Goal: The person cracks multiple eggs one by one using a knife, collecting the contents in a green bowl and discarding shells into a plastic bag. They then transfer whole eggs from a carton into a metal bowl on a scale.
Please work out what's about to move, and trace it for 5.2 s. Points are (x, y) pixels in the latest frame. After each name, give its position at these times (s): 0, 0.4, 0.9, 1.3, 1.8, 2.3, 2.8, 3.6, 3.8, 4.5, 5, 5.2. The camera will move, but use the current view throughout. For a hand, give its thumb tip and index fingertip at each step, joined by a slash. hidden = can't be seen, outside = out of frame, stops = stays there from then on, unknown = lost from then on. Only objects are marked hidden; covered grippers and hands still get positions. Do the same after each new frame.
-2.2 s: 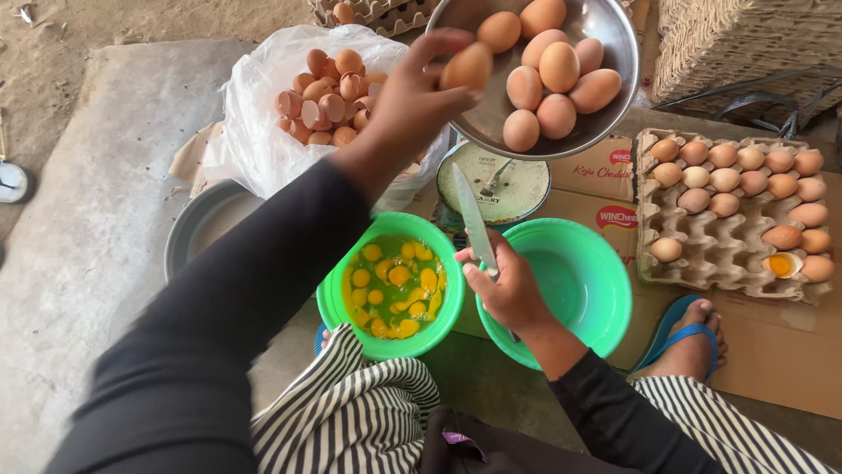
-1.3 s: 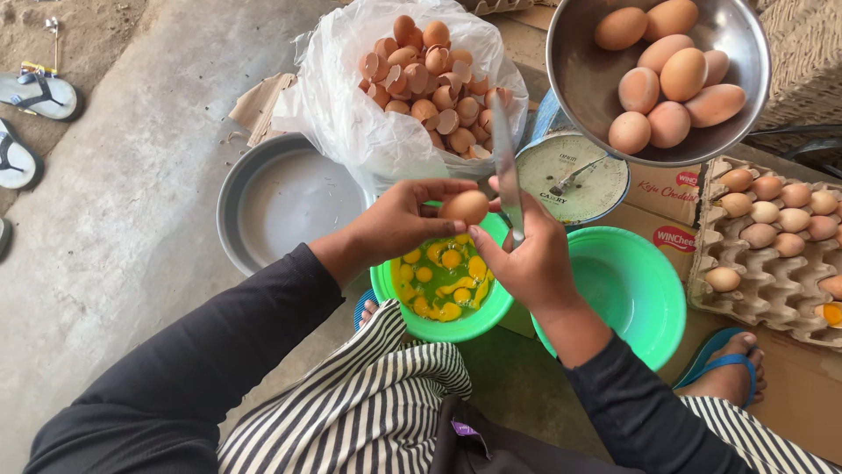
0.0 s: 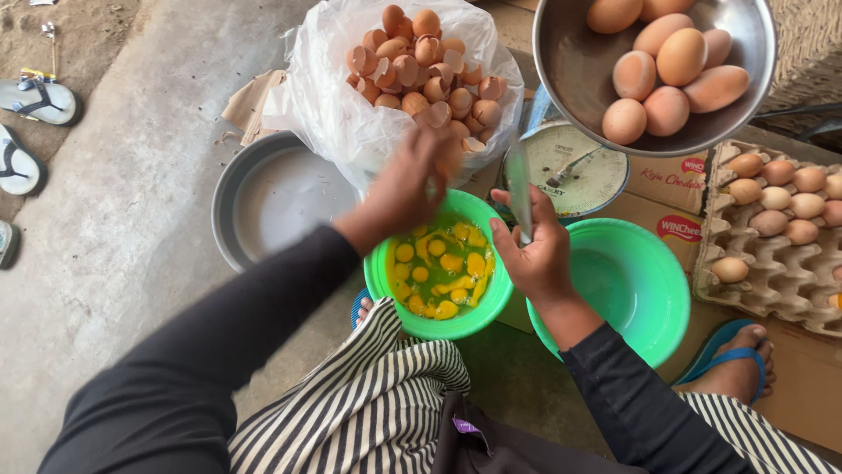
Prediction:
kitchen knife: (520, 191) (537, 219) (563, 209) (496, 200) (472, 183) (454, 205) (465, 195) (523, 189) (525, 193) (514, 189) (450, 175) (458, 189)
brown egg: (624, 121) (624, 121) (584, 75) (471, 169) (438, 215) (440, 223) (436, 227) hidden hidden hidden hidden hidden
brown egg: (613, 13) (613, 13) (613, 13) (613, 13) (613, 13) (613, 13) (613, 13) (613, 13) (571, 24) outside (408, 167) (406, 181)
left hand: (440, 180)/(452, 128) (517, 68)/(521, 37) (558, 109)/(554, 56) (459, 194)/(472, 162) (443, 231)/(459, 200) (430, 241)/(449, 205) (440, 250)/(454, 196) (485, 37)/outside (543, 66)/(575, 29) (538, 59)/outside (431, 190)/(439, 158) (430, 203)/(439, 170)
right hand: (495, 222)/(513, 186) (513, 247)/(531, 214) (528, 236)/(544, 200) (483, 220)/(509, 164) (450, 233)/(462, 192) (459, 237)/(461, 205) (454, 231)/(466, 199) (510, 231)/(505, 204) (513, 231)/(506, 205) (512, 225)/(499, 204) (459, 222)/(476, 166) (458, 218)/(472, 165)

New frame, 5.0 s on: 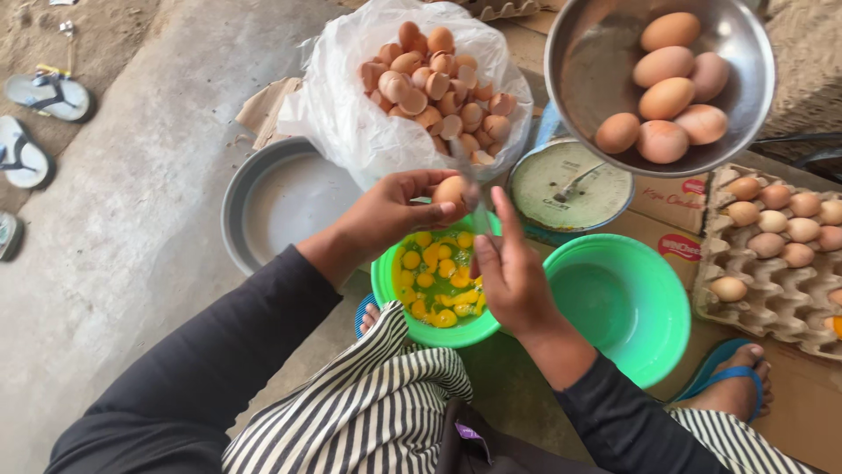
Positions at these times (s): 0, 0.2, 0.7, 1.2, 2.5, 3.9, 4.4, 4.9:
kitchen knife: (474, 195) (481, 209) (474, 194) (473, 211) (505, 227) (473, 188) (457, 188) (475, 183)
brown egg: (453, 195) (447, 207) (452, 233) (465, 234) hidden hidden hidden hidden
brown egg: (617, 133) (617, 133) (617, 133) (617, 133) (584, 106) (413, 211) (428, 227) (420, 220)
left hand: (453, 208)/(461, 177) (451, 221)/(460, 188) (458, 241)/(468, 213) (448, 253)/(465, 216) (574, 127)/(567, 91) (434, 226)/(444, 196) (439, 241)/(452, 215) (440, 239)/(460, 200)
right hand: (480, 241)/(500, 187) (480, 238)/(495, 186) (461, 246)/(468, 207) (471, 243)/(471, 217) (489, 268)/(508, 225) (452, 231)/(484, 176) (451, 240)/(457, 209) (452, 228)/(467, 188)

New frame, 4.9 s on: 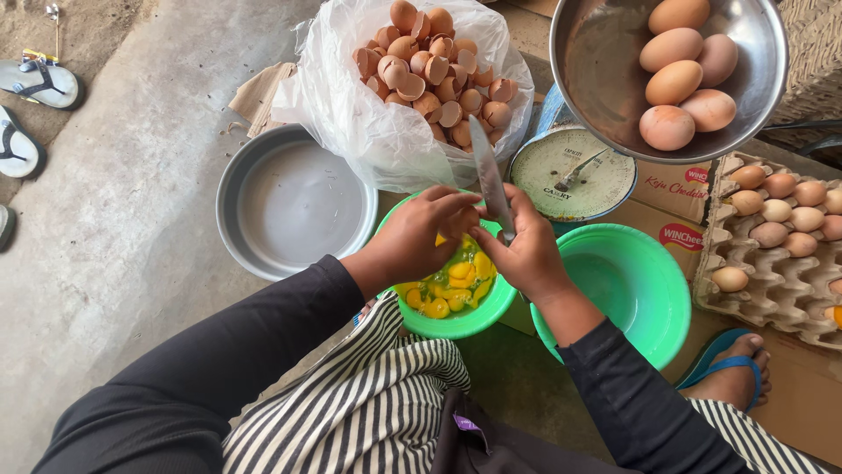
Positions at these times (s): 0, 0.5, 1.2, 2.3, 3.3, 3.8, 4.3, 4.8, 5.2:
kitchen knife: (492, 184) (513, 209) (502, 244) (486, 204) (470, 200) (469, 197) (496, 183) (498, 231) (463, 263)
brown egg: (460, 221) (388, 25) hidden hidden hidden hidden hidden hidden hidden
brown egg: (666, 126) (666, 126) (642, 98) (459, 199) (467, 220) (469, 217) (464, 207) hidden hidden
brown egg: (674, 83) (674, 83) (674, 83) (674, 83) (674, 83) (674, 83) (674, 83) (674, 83) (579, 51)
left hand: (458, 241)/(478, 201) (404, 43)/outside (625, 134)/(611, 99) (455, 221)/(462, 186) (467, 231)/(467, 215) (451, 244)/(463, 209) (459, 232)/(465, 191) (502, 63)/(513, 21) (579, 58)/(585, 29)
right hand: (470, 229)/(485, 189) (493, 250)/(506, 220) (492, 269)/(498, 235) (477, 235)/(497, 187) (457, 242)/(472, 212) (469, 240)/(474, 209) (477, 232)/(496, 177) (485, 274)/(491, 245) (469, 294)/(466, 258)

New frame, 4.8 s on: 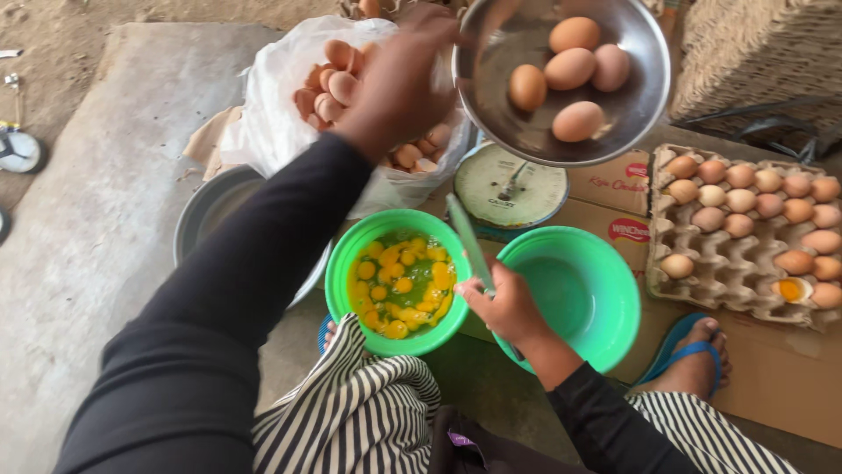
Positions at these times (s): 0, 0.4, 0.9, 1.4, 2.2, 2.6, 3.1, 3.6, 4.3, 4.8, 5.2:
kitchen knife: (471, 245) (439, 279) (450, 221) (427, 221) (433, 213) (463, 214) (462, 235) (455, 234) (400, 186) (416, 214) (430, 219)
brown egg: (526, 87) (514, 75) (392, 176) (389, 223) (401, 243) (377, 186) hidden hidden hidden hidden hidden
brown egg: (578, 121) (578, 121) (578, 121) (578, 121) (578, 121) (578, 121) (578, 121) (495, 76) (343, 208) (395, 248) (403, 238)
left hand: (456, 85)/(462, 46) (533, 74)/(536, 47) (397, 195)/(398, 151) (401, 242)/(411, 207) (401, 262)/(422, 220) (392, 201)/(391, 161) (544, 106)/(543, 73) (496, 109)/(492, 55) (372, 216)/(393, 194) (407, 266)/(416, 240) (395, 257)/(416, 217)
right hand: (460, 288)/(465, 259) (446, 310)/(443, 274) (458, 259)/(459, 222) (427, 252)/(449, 199) (428, 257)/(431, 222) (443, 263)/(461, 208) (450, 279)/(460, 235) (453, 267)/(457, 227) (386, 231)/(399, 189) (401, 267)/(416, 237) (431, 257)/(430, 225)

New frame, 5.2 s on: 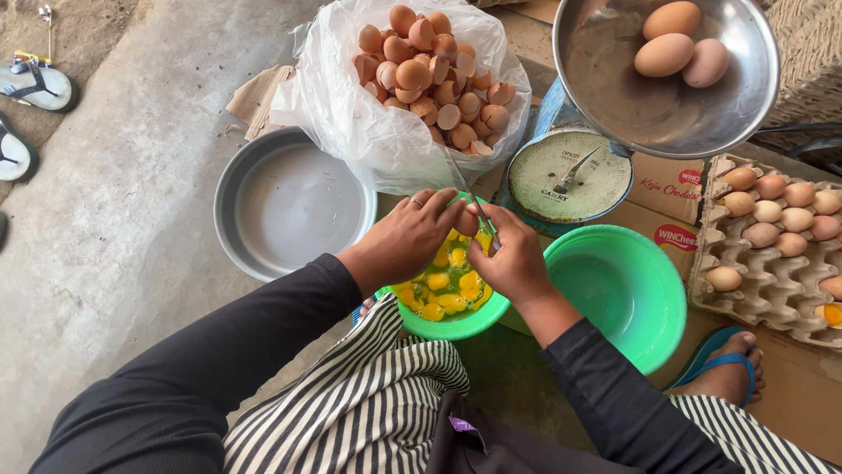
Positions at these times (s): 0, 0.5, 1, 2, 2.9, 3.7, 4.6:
kitchen knife: (474, 201) (510, 194) (521, 218) (517, 131) (443, 192) (467, 180) (510, 203)
brown egg: (464, 220) (452, 166) hidden hidden hidden hidden hidden
brown egg: (663, 55) (663, 55) (663, 55) (448, 122) (436, 218) (443, 210) hidden
left hand: (433, 239)/(459, 199) (458, 184)/(451, 156) (583, 25)/outside (431, 143)/(443, 112) (439, 233)/(443, 219) (433, 235)/(448, 186) outside
right hand: (472, 241)/(473, 207) (487, 236)/(496, 209) (504, 255)/(510, 228) (500, 174)/(503, 140) (425, 241)/(436, 205) (448, 228)/(455, 191) (490, 243)/(499, 213)

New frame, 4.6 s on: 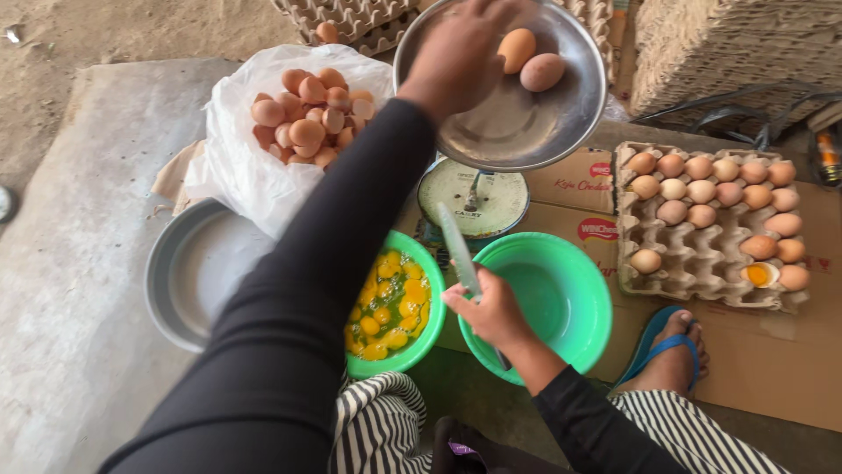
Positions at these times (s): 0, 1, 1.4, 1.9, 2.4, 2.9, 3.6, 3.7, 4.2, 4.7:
kitchen knife: (459, 253) (442, 219) (381, 229) (380, 227) (396, 220) (438, 233) (435, 278) (433, 264) (417, 201) (349, 222)
brown egg: (514, 50) (323, 221) (318, 256) (355, 274) (350, 270) (256, 118) hidden hidden hidden hidden
pinkish brown egg: (542, 72) (542, 72) (542, 72) (542, 72) (542, 72) (542, 72) (554, 70) (539, 83) (341, 226) (295, 281)
left hand: (495, 56)/(516, 9) (349, 223)/(362, 192) (345, 257)/(360, 214) (381, 278)/(384, 250) (380, 282)/(381, 239) (292, 118)/(256, 70) (537, 95)/(547, 77) (535, 98)/(541, 65) (353, 228)/(367, 191) (332, 277)/(348, 237)
right hand: (445, 297)/(451, 264) (431, 263)/(427, 227) (366, 272)/(376, 221) (372, 280)/(381, 253) (383, 268)/(383, 239) (425, 279)/(426, 252) (428, 300)/(429, 278) (428, 295)/(435, 297) (425, 258)/(423, 214) (345, 281)/(348, 239)

